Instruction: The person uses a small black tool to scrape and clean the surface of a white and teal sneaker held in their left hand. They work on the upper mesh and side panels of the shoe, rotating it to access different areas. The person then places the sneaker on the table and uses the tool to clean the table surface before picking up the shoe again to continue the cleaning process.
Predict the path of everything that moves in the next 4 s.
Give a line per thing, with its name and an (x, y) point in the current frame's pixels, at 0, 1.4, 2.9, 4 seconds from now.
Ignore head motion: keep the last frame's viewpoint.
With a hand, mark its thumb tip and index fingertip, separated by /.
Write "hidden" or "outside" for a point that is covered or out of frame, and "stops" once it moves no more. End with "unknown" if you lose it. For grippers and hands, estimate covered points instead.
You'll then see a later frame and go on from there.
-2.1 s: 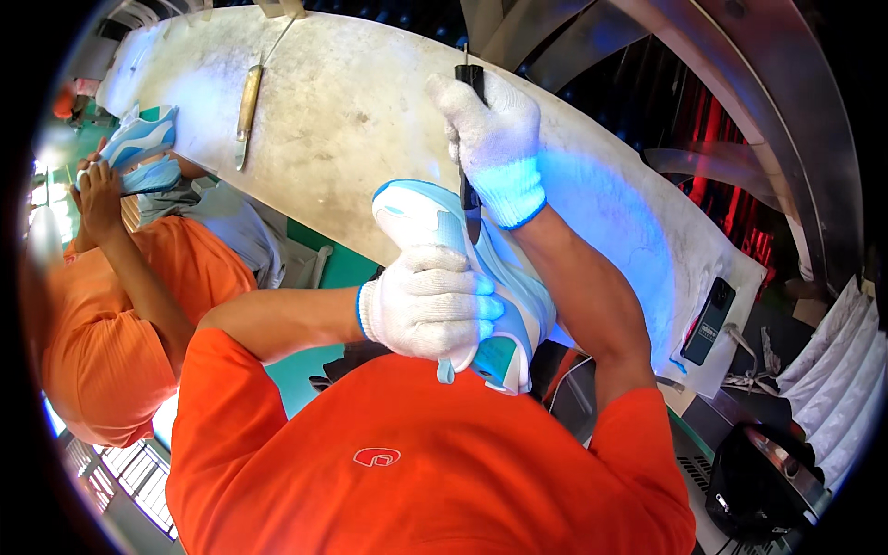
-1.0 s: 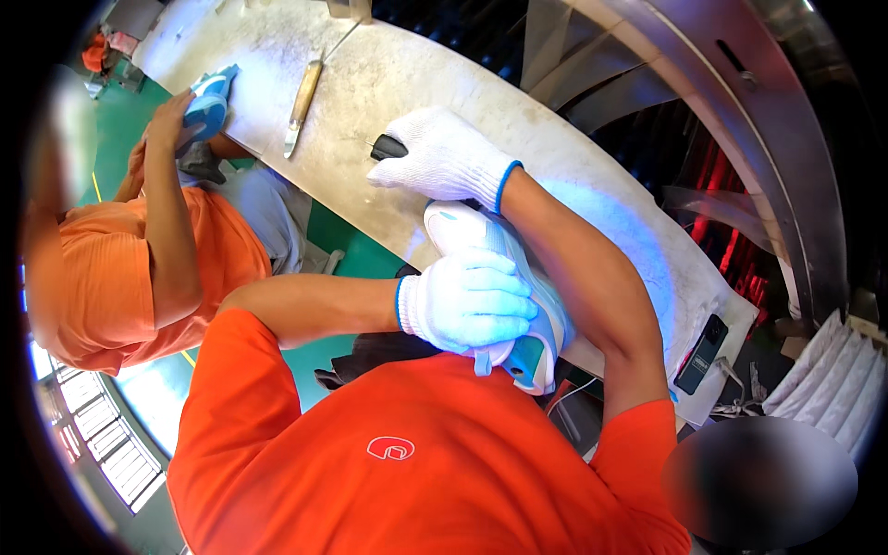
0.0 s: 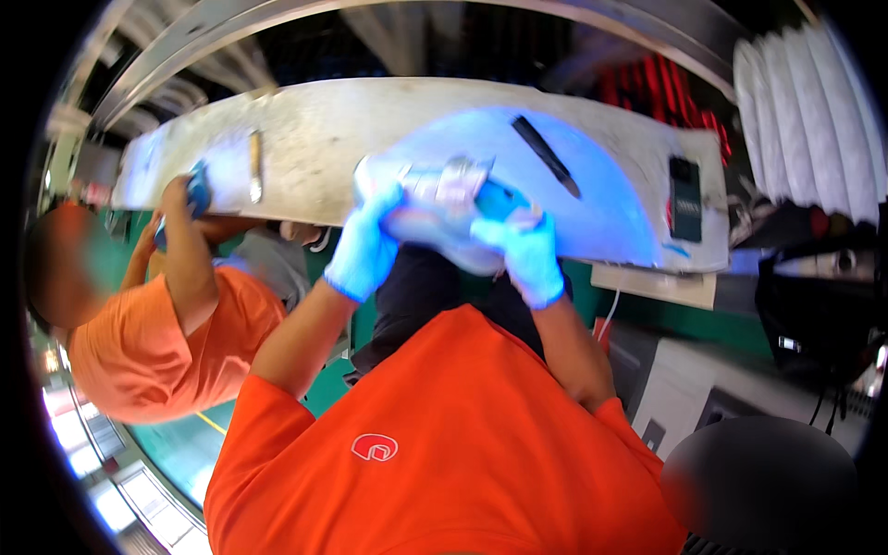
white and teal sneaker: (444, 208) (598, 350) (463, 262) (466, 255)
black-handled scraper knife: (545, 154) (545, 154) (530, 166) (554, 248)
left hand: (387, 192)/(401, 186) (580, 313)/(590, 306) (477, 349)/(469, 290) (507, 337)/(492, 297)
right hand: (476, 232)/(486, 197) (600, 381)/(617, 361) (507, 163)/(526, 145) (574, 187)/(555, 235)

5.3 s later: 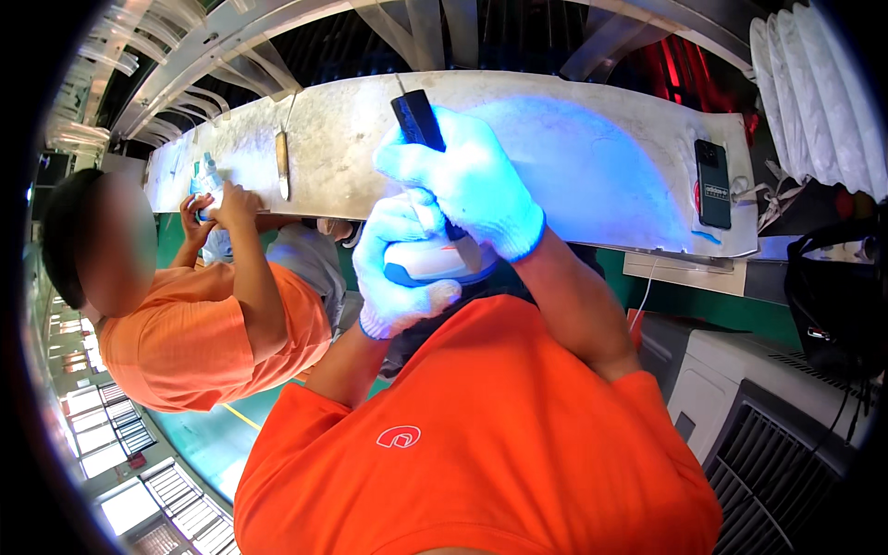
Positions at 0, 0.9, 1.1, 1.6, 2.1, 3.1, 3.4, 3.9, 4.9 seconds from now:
white and teal sneaker: (437, 253) (468, 195) (474, 191) (492, 173) (492, 172) (495, 151) stops
black-handled scraper knife: (436, 169) (541, 135) (540, 136) (538, 124) (539, 127) (589, 215) (583, 213) (581, 206) (612, 171)
left hand: (460, 302)/(422, 235) (438, 250)/(426, 179) (450, 245)/(431, 170) (488, 207)/(452, 131) (491, 207)/(460, 124) (471, 182)/(457, 123) stops
right hand: (387, 155)/(393, 157) (510, 138)/(523, 133) (508, 140)/(521, 133) (495, 128)/(512, 128) (503, 127)/(518, 133) (550, 198)/(554, 188) (541, 195)/(550, 188) (537, 190)/(548, 187) (579, 155)/(592, 158)

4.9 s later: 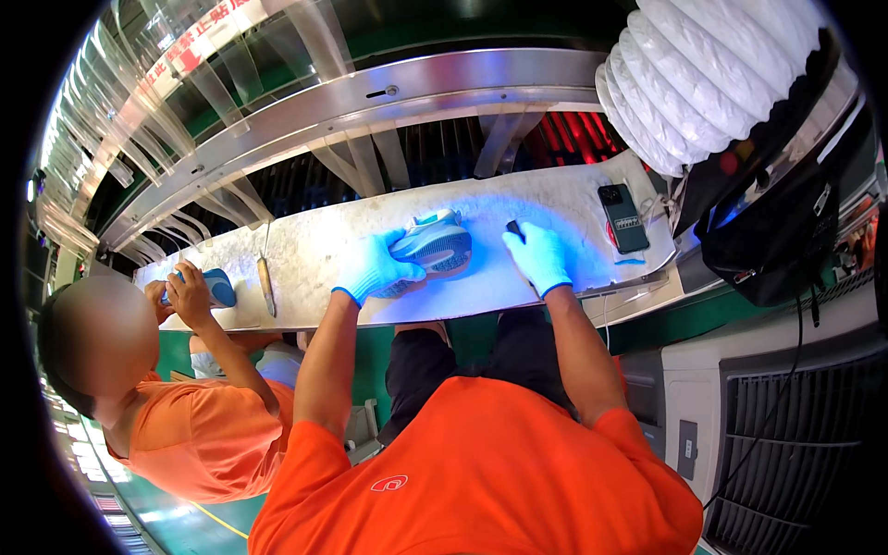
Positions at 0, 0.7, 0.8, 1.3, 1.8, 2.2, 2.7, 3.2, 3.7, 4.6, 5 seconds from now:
white and teal sneaker: (430, 248) (427, 254) (436, 261) (403, 290) hidden outside hidden hidden hidden hidden hidden
left hand: (421, 276)/(402, 233) (431, 281)/(412, 237) (432, 287)/(417, 241) (396, 288)/(376, 244) (385, 267)/(374, 259) (381, 263)/(373, 258) (389, 257)/(382, 253) (384, 263)/(377, 259) stops
right hand: (504, 236)/(517, 236) (492, 234)/(504, 221) (485, 237)/(480, 231) (459, 267)/(449, 253) outside outside (542, 236)/(554, 210) (544, 211)/(547, 195) stops

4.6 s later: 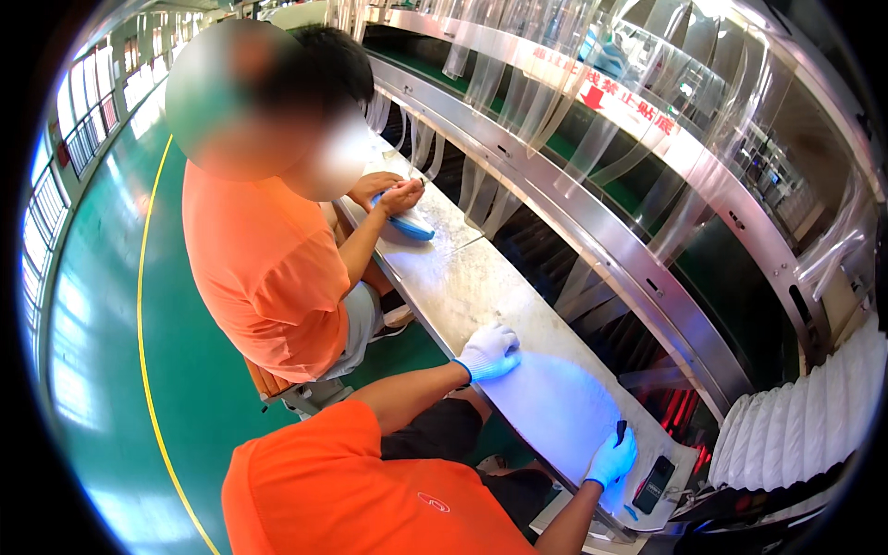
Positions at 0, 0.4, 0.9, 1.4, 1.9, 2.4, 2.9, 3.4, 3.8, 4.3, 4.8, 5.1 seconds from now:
left hand: (516, 357)/(513, 349) (515, 356)/(513, 350) (515, 357)/(514, 351) (577, 409)/(579, 399) (581, 433)/(590, 422) (571, 434)/(584, 426) stops

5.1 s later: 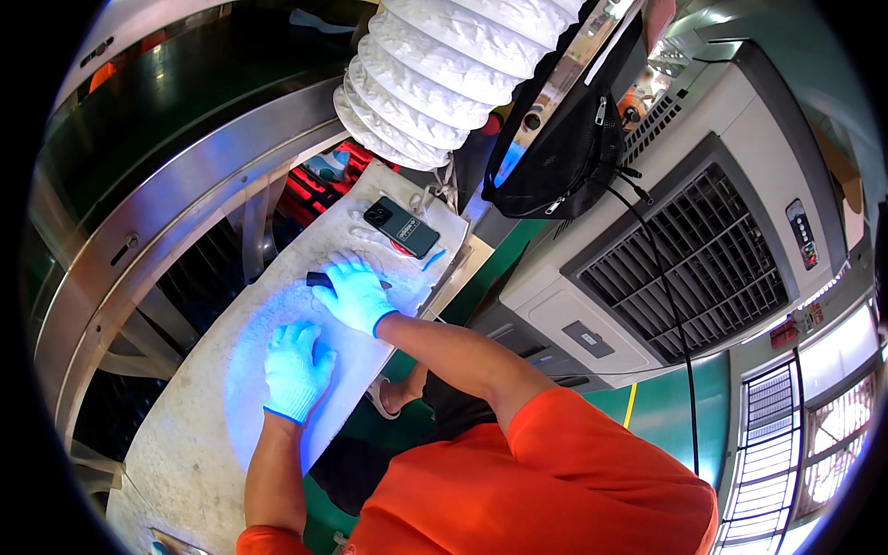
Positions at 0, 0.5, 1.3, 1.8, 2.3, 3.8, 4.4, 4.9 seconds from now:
left hand: (328, 355)/(316, 334) (328, 354)/(316, 333) (325, 352)/(316, 334) (325, 354)/(315, 335) (327, 354)/(316, 334) (326, 354)/(316, 334) (327, 355)/(316, 335) (322, 343)/(292, 299)

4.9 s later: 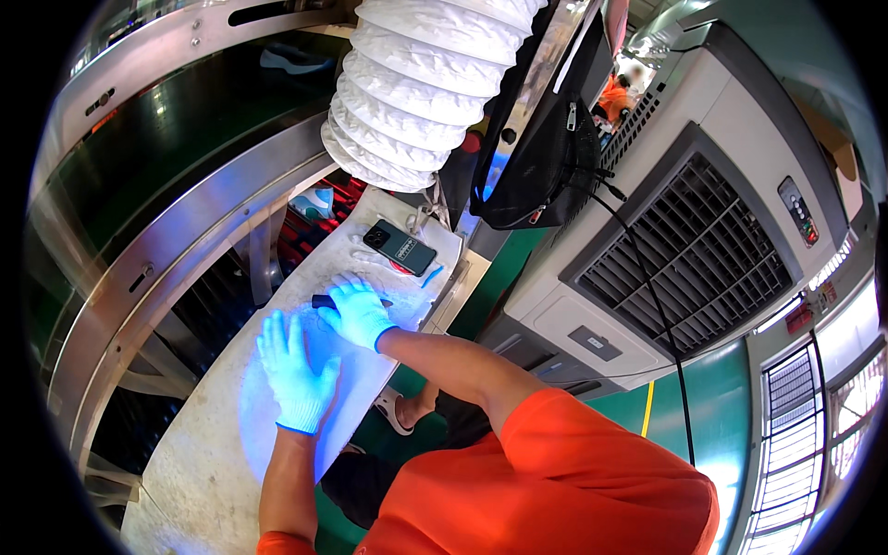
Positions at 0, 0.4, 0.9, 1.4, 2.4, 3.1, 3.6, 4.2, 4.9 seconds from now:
left hand: (329, 361)/(297, 320) (333, 370)/(314, 337) (333, 369)/(315, 339) (333, 369)/(315, 339) (336, 370)/(318, 339) (338, 362)/(322, 335) (331, 342)/(318, 317) (335, 338)/(324, 315) (333, 360)/(321, 336)
right hand: (324, 314)/(330, 291) (322, 313)/(329, 291) (322, 312)/(328, 291) (324, 313)/(329, 291) (327, 312)/(332, 289) (333, 302)/(338, 281) (339, 290)/(344, 270) (346, 289)/(349, 269) (342, 304)/(346, 282)

